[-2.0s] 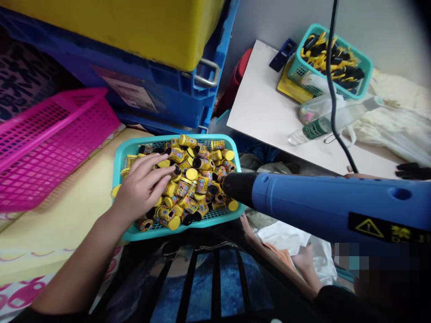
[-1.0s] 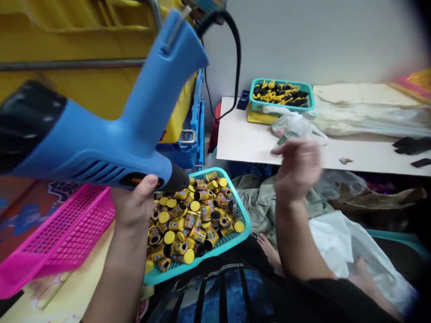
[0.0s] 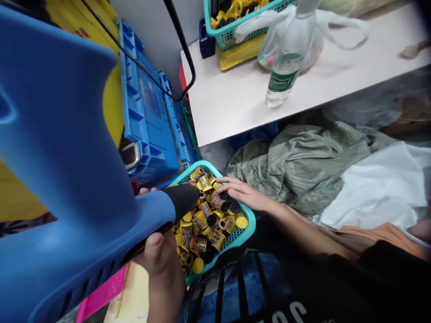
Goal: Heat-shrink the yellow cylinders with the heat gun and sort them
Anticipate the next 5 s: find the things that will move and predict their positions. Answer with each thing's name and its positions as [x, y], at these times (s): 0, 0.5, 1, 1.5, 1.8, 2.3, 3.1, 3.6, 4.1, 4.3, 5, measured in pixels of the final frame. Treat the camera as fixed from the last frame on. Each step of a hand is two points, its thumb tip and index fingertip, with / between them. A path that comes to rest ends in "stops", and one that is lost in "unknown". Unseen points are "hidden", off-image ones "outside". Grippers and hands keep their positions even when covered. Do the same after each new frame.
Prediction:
blue heat gun: [71, 215] [98, 197] [139, 193] [124, 156] [118, 144] [133, 165] [144, 229] [151, 240] [149, 240] [152, 236] [137, 247]
left hand: [158, 227]/[139, 194] [171, 220]/[145, 190] [201, 214]/[171, 177] [187, 184]/[143, 162] [182, 173]/[132, 157] [183, 197]/[164, 171] [187, 260]/[165, 214] [192, 274]/[167, 218] [184, 277]/[159, 226] [190, 268]/[165, 220] [180, 272]/[163, 222]
right hand: [228, 193]/[217, 195] [255, 175]/[256, 176] [252, 178]/[255, 180] [252, 178]/[255, 179] [252, 178]/[255, 179] [252, 177]/[255, 179] [252, 182]/[256, 181] stops

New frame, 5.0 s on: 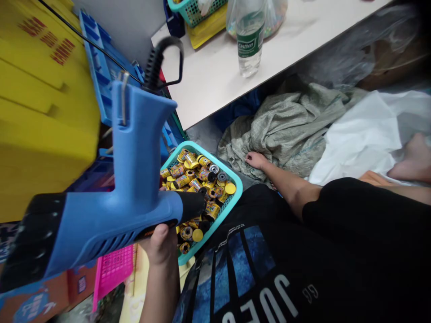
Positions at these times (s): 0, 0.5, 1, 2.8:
blue heat gun: [125, 206] [125, 207] [107, 215] [321, 157]
left hand: [166, 221]/[150, 191] [165, 222]/[149, 194] [142, 236]/[134, 209] [194, 184]/[193, 172]
right hand: [244, 160]/[247, 160] [244, 161]/[247, 160] [239, 129]/[237, 134] unknown

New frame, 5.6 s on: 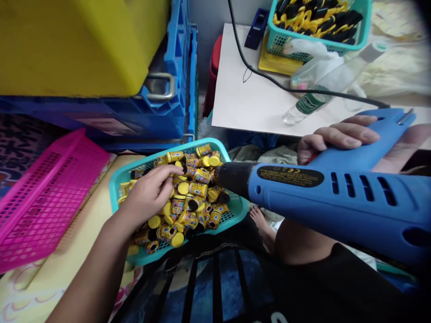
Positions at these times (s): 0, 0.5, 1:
blue heat gun: [347, 188] [356, 190] [363, 225]
left hand: [172, 180]/[182, 175] [163, 193]/[176, 188] [162, 203]/[175, 197]
right hand: outside/[370, 122] outside/[381, 115] [426, 119]/[347, 142]

